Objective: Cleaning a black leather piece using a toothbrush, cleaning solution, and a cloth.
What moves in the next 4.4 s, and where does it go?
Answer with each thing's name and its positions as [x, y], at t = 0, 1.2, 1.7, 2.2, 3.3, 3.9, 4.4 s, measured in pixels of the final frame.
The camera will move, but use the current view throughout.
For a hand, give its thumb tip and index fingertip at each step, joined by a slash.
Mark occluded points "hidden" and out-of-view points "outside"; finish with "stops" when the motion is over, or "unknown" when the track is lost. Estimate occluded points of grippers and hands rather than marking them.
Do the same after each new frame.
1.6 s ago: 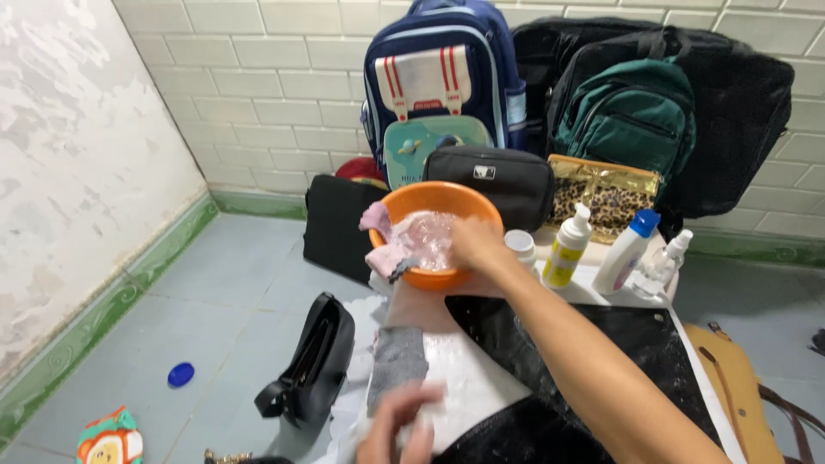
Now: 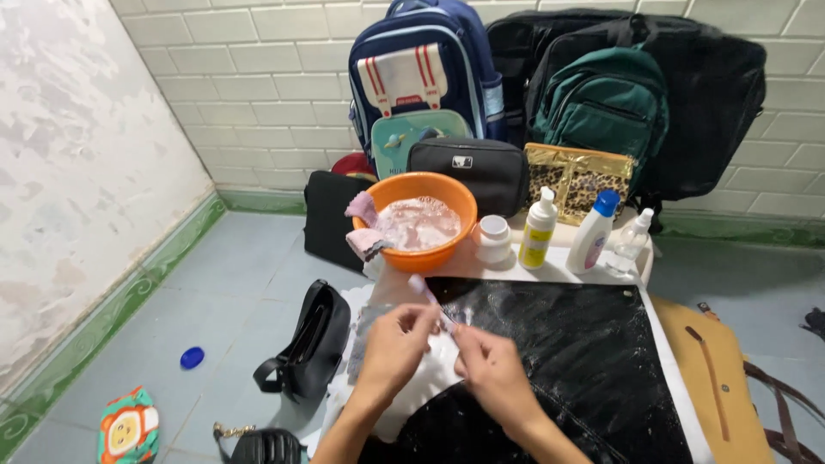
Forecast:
purple toothbrush: [441, 313] [454, 344] stops
gray and pink cloth: [367, 329] [367, 329] [386, 345] [486, 378] hidden [490, 288] [452, 292]
left hand: [433, 312]/[440, 324] [441, 304]/[420, 333] [383, 318]/[366, 311] [465, 361]/[459, 371] [421, 315]/[427, 304] [423, 310]/[432, 292] [428, 310]/[433, 306]

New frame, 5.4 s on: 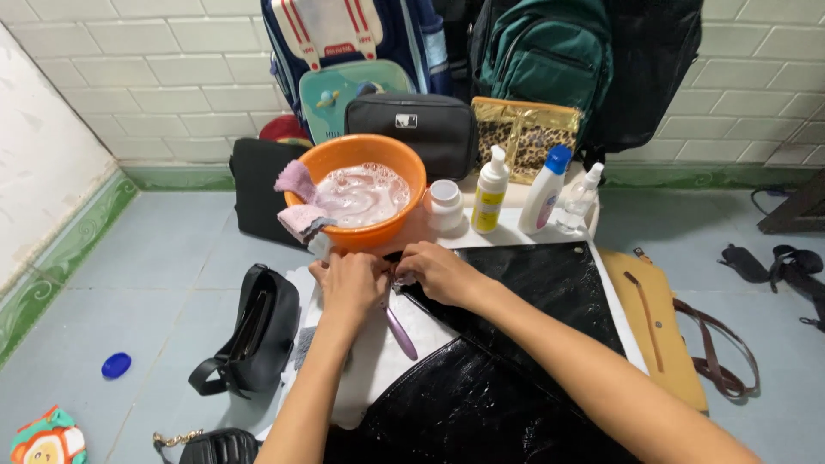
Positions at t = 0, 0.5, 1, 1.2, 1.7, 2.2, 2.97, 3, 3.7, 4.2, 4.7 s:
gray and pink cloth: [401, 280] [463, 336] [521, 342] [467, 254] [444, 269] [527, 272] [568, 262] [576, 264] [607, 306] [590, 272] [589, 271]
left hand: [381, 278]/[380, 273] [379, 283]/[376, 274] [380, 280]/[385, 277] [402, 292]/[408, 269] [408, 279]/[413, 276] [410, 278]/[421, 270] [402, 285]/[423, 267] [402, 285]/[422, 267] [537, 300]/[529, 281] [562, 302]/[566, 296] [528, 272]/[542, 258]
right hand: [410, 270]/[401, 280] [477, 321]/[468, 341] [535, 320]/[527, 346] [479, 241]/[467, 248] [453, 253]/[449, 272] [541, 254]/[530, 275] [580, 253]/[575, 267] [587, 252]/[582, 268] [622, 296]/[597, 279] [615, 272]/[591, 260] [607, 266]/[588, 278]

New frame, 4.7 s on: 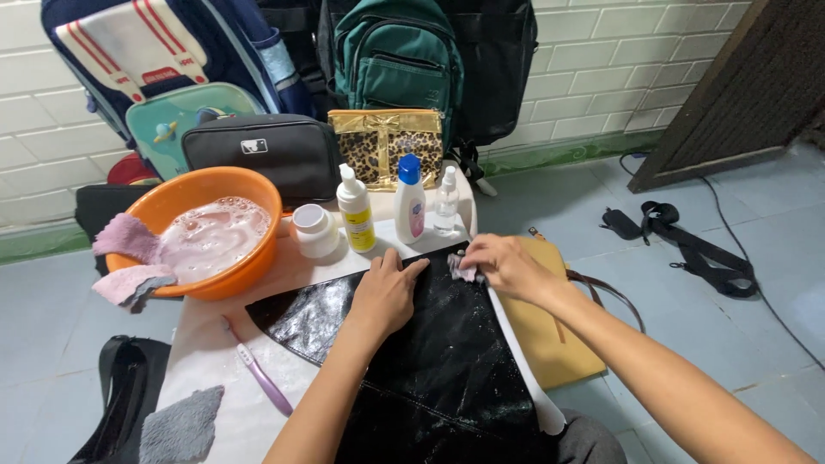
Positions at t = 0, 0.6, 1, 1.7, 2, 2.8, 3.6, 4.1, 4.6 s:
gray and pink cloth: [463, 267] [460, 287] [439, 289] [431, 255] [411, 304] [394, 282] [354, 291] [442, 405] [291, 255]
left hand: [409, 280]/[422, 262] [399, 284]/[424, 258] [394, 287]/[421, 258] [358, 283]/[380, 275] [348, 292]/[371, 282] [332, 306]/[343, 290] [319, 316]/[337, 292] [323, 315]/[343, 294] [289, 280]/[288, 263]
right hand: [478, 258]/[463, 273] [487, 279]/[461, 286] [453, 276]/[439, 291] [455, 252]/[434, 260] [428, 307]/[428, 315] [414, 280]/[387, 287] [381, 290]/[355, 299] [465, 396]/[444, 410] [313, 246]/[309, 239]

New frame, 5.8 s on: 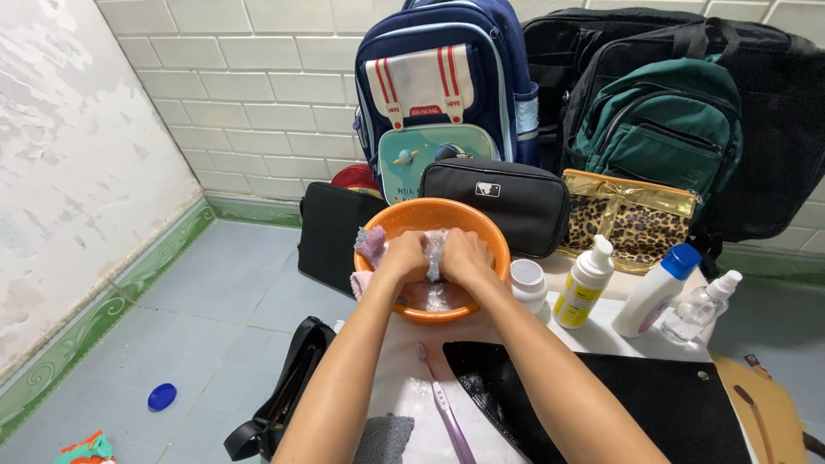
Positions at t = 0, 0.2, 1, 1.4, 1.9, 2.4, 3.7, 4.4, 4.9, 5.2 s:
left hand: [425, 261]/[427, 249] [431, 258]/[437, 249] [416, 261]/[420, 254] [422, 248]/[424, 247] [412, 259]/[415, 258] [420, 227]/[423, 231] [439, 257]/[425, 243] [434, 255]/[429, 249] [427, 261]/[427, 252] [420, 259]/[422, 256]
right hand: [444, 258]/[455, 254] [443, 231]/[449, 237] [434, 258]/[447, 240] [440, 252]/[446, 255] [444, 270]/[446, 263] [424, 261]/[432, 263] [432, 253]/[436, 253] [440, 270]/[444, 263] [444, 262]/[444, 258] [448, 260]/[452, 256]

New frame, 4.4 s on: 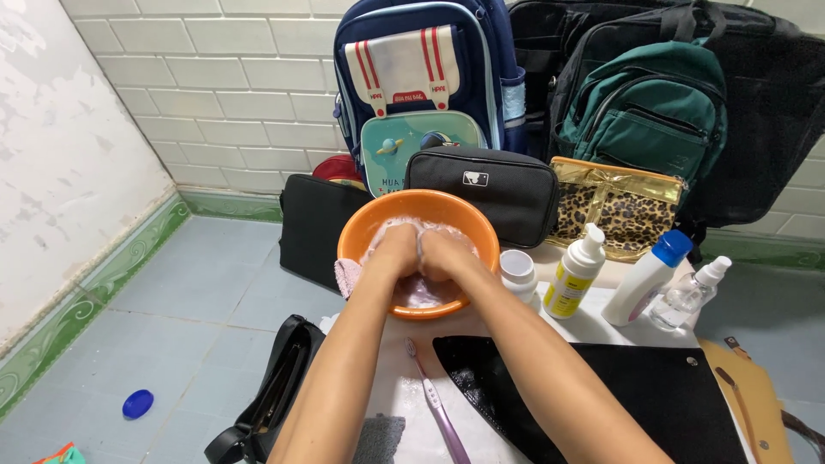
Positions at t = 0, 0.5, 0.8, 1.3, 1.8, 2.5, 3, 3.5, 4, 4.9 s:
gray and pink cloth: [420, 251] [422, 249] [420, 251] [419, 227] [423, 212] [413, 204] [411, 203] [423, 236] [417, 250] hidden
left hand: [418, 251]/[413, 245] [411, 258]/[411, 248] [404, 255]/[405, 252] [406, 243]/[405, 229] [404, 180]/[402, 178] [415, 183]/[413, 177] [408, 218]/[424, 205] [429, 237]/[436, 228] [431, 224]/[431, 239] [425, 207]/[404, 222]
right hand: [425, 267]/[429, 259] [429, 258]/[429, 254] [433, 256]/[437, 252] [420, 238]/[421, 236] [436, 186]/[431, 186] [402, 239]/[402, 214] [408, 202]/[405, 209] [421, 198]/[423, 212] [433, 262]/[425, 236] [429, 219]/[401, 195]

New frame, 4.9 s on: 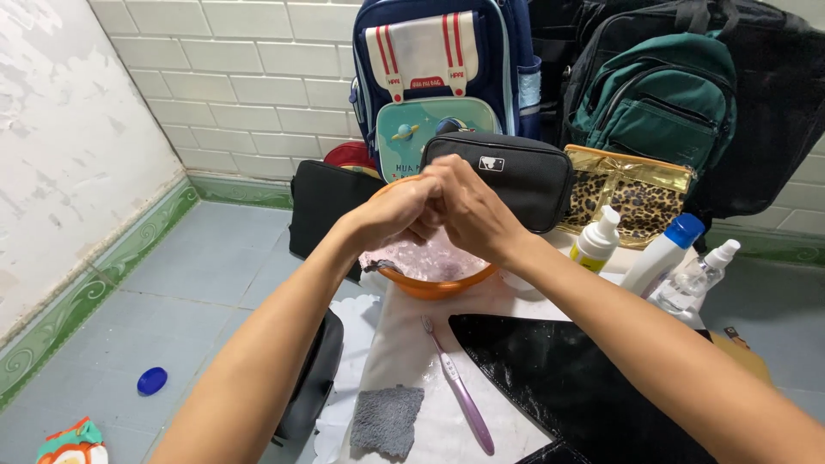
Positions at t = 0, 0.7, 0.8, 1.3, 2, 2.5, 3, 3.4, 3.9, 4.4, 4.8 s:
gray and pink cloth: hidden [448, 176] [446, 122] [422, 150] [626, 458] outside outside outside [687, 447] [596, 453] [606, 460]
left hand: [445, 188]/[425, 202] [417, 181]/[427, 160] [435, 144]/[426, 147] [412, 185]/[408, 190] outside outside [632, 448]/[648, 451] outside [569, 396]/[579, 375] [539, 367]/[566, 350] [542, 370]/[573, 353]
right hand: [448, 200]/[422, 175] [439, 202]/[439, 192] [459, 157]/[464, 132] [453, 161]/[434, 148] [649, 462]/[592, 435] outside outside outside outside/[641, 427] outside/[556, 438] outside/[578, 443]

